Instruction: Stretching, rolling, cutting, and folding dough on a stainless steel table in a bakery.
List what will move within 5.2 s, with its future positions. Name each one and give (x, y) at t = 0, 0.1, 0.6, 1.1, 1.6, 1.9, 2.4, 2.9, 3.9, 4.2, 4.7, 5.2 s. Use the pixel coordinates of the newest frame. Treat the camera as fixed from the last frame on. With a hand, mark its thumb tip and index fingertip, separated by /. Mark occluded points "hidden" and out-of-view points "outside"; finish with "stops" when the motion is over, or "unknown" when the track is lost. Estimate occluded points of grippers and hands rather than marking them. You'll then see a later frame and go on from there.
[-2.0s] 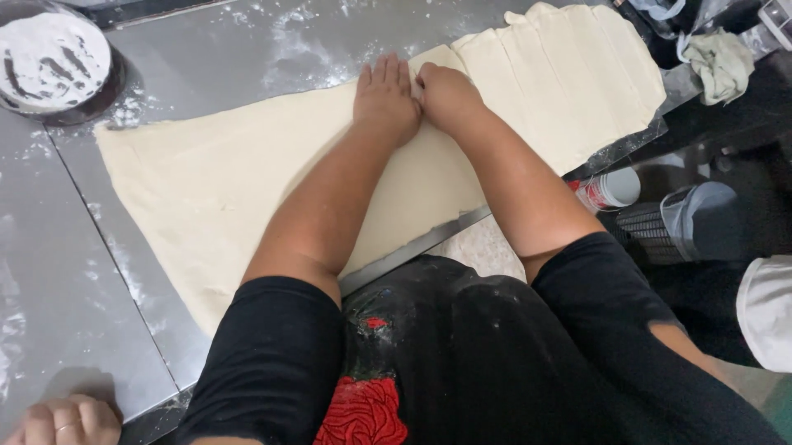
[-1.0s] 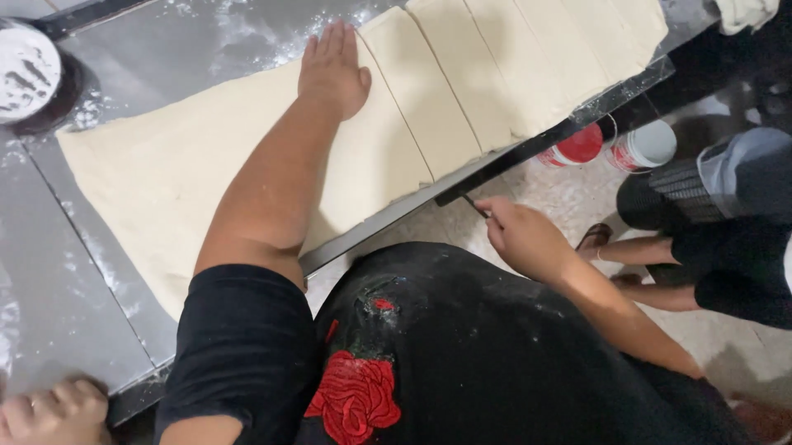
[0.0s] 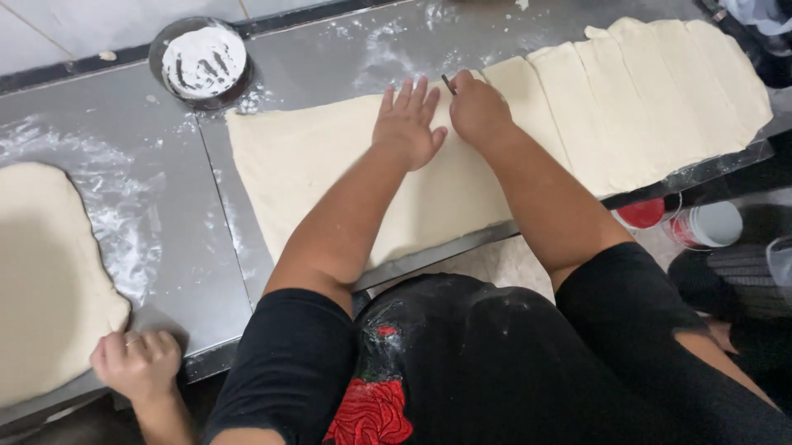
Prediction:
small dark knife: (449, 85) (446, 84) (465, 150) (484, 220) (581, 261) (634, 243) (662, 201) (618, 155) (404, 93) (389, 94) (380, 89) (410, 158)
left hand: (444, 128)/(435, 90) (442, 127)/(435, 89) (435, 116)/(430, 80) (437, 115)/(430, 77) (488, 35)/outside outside (431, 74)/(414, 60) (236, 291)/(225, 288) (396, 143)/(387, 102) (387, 138)/(384, 98) (382, 133)/(384, 95) (386, 130)/(383, 88)
right hand: (461, 97)/(455, 89) (456, 97)/(451, 87) (450, 108)/(453, 108) (489, 240)/(487, 227) (594, 283)/(586, 266) (645, 266)/(636, 251) (672, 220)/(656, 216) (626, 175)/(624, 156) (415, 107)/(415, 96) (398, 108)/(399, 97) (386, 105)/(389, 102) (425, 173)/(418, 167)

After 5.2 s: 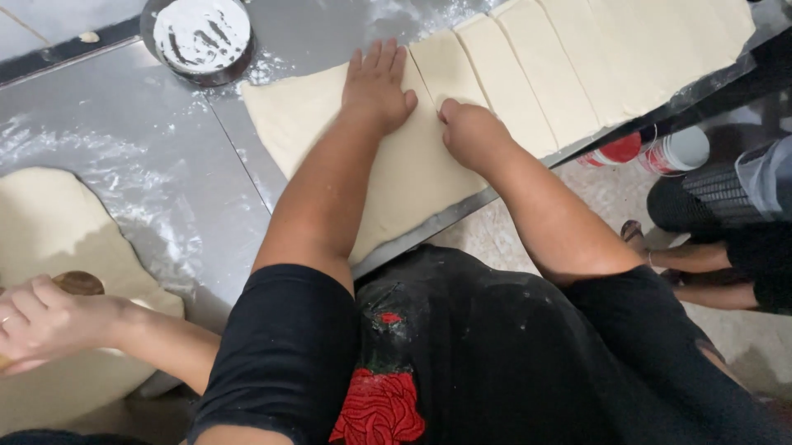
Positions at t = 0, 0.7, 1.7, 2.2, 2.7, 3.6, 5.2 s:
small dark knife: (441, 116) (494, 207) (352, 62) (392, 139) (436, 223) (293, 82) hidden
left hand: (413, 91)/(402, 47) (406, 88)/(395, 42) (360, 120)/(347, 76) (350, 112)/(341, 70) (351, 110)/(343, 68) (291, 136)/(260, 92) (296, 123)/(272, 97)
right hand: (459, 128)/(449, 124) (515, 231)/(501, 212) (368, 79)/(364, 76) (387, 123)/(387, 117) (455, 241)/(449, 237) (318, 91)/(312, 93) (400, 233)/(394, 225)

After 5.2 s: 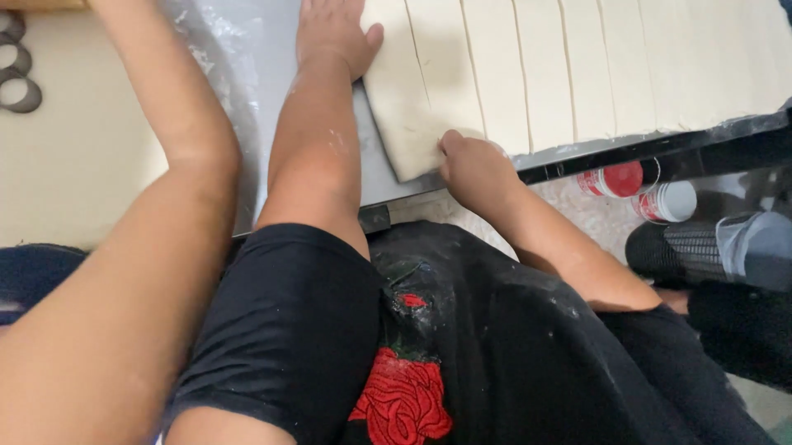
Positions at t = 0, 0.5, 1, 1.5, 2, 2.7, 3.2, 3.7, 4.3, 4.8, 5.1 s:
small dark knife: hidden (469, 202) (580, 140) (576, 71) (408, 44) outside outside outside outside outside (345, 22)
dough strip: hidden (393, 86) (393, 86) (393, 86) (381, 88) (355, 91) (339, 100) stops
left hand: (379, 26)/outside (375, 22)/outside (439, 61)/(434, 46) (424, 178)/(417, 161) (365, 166)/(362, 169) (378, 159)/(342, 146) (384, 170)/(332, 154) (370, 185)/(347, 160) (385, 196)/(378, 174) (364, 213)/(376, 187) (363, 214)/(375, 185)
right hand: (459, 161)/(450, 156) (490, 218)/(478, 205) (594, 174)/(584, 162) (576, 107)/(562, 106) (425, 117)/(399, 83) (388, 58)/(337, 37) outside/(271, 1) outside outside (354, 11)/(353, 9) (363, 38)/(361, 34)

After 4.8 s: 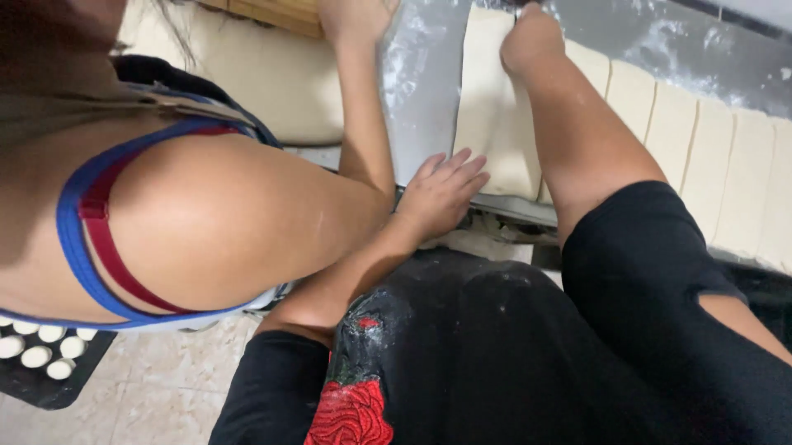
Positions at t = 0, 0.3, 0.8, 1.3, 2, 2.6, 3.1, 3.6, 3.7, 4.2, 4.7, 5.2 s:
small dark knife: (517, 14) (513, 41) (506, 91) (499, 134) (553, 231) (725, 134) (688, 20) outside outside outside outside hidden
dough strip: (483, 99) (483, 99) (483, 99) (483, 99) (483, 99) (483, 99) (483, 99) (481, 86) (480, 80) (475, 69) (524, 88) (532, 92)
left hand: (464, 194)/(486, 175) (462, 195)/(486, 174) (465, 196)/(486, 170) (466, 190)/(486, 168) (463, 184)/(482, 169) (484, 186)/(484, 153) (495, 144)/(467, 124) (509, 125)/(462, 116) (508, 122)/(464, 110) (494, 137)/(491, 102) (539, 169)/(553, 143) (533, 210)/(536, 167)
right hand: (522, 37)/(520, 36) (520, 60)/(519, 57) (513, 111)/(511, 108) (500, 159)/(504, 152) (564, 259)/(562, 244) (746, 161)/(732, 154) (711, 33)/(704, 34) outside outside (511, 23)/outside outside (744, 119)/(736, 116)

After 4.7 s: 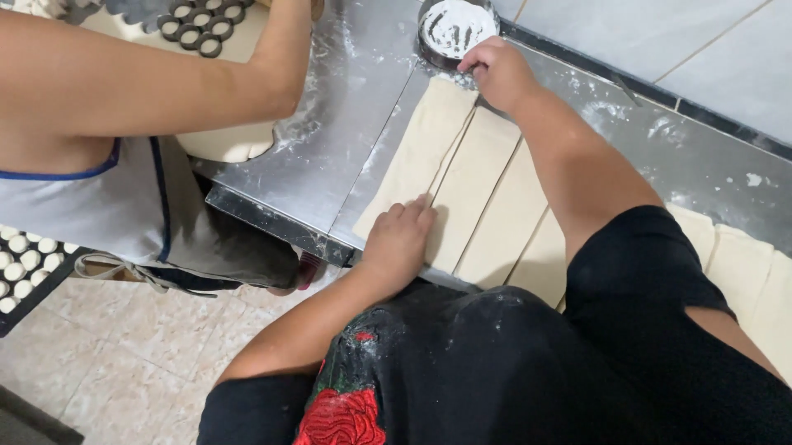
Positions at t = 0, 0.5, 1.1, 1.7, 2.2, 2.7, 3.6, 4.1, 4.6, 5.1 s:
left hand: (410, 232)/(427, 210) (399, 271)/(402, 229) (407, 277)/(399, 229) (457, 302)/(478, 271) (511, 332)/(543, 307) (592, 370)/(611, 333) outside/(763, 420) outside outside outside
right hand: (482, 69)/(462, 77) (612, 227)/(606, 223) (625, 344)/(622, 344) outside/(625, 444) outside outside outside outside outside outside

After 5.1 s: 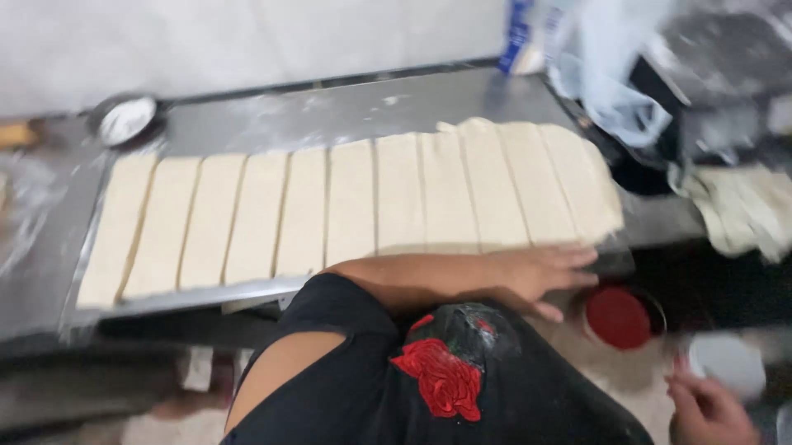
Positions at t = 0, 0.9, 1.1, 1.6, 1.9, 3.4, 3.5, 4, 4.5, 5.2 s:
dough strip: (162, 227) (162, 227) (162, 227) (162, 227) (161, 239) (126, 213) (153, 227) (180, 230) (184, 225) (279, 99)
dough strip: (212, 220) (212, 220) (212, 220) (212, 220) (212, 220) (212, 220) (212, 220) (209, 227) (205, 235) (306, 125)
left hand: (561, 310)/(591, 265) (89, 295)/(61, 285) (96, 303)/(81, 285) (88, 313)/(72, 294) (75, 305)/(63, 290) (133, 282)/(150, 274) (154, 277)/(174, 269) (156, 294)/(139, 266) (182, 262)/(178, 266) (229, 103)/(250, 114)
right hand: (670, 382)/(670, 373) (298, 241)/(295, 239) (186, 239)/(185, 232) (175, 171)/(186, 155) (148, 186)/(183, 170) (137, 160)/(146, 141) (161, 169)/(175, 150) (197, 180)/(224, 161) (196, 192)/(209, 173) (337, 78)/(345, 68)

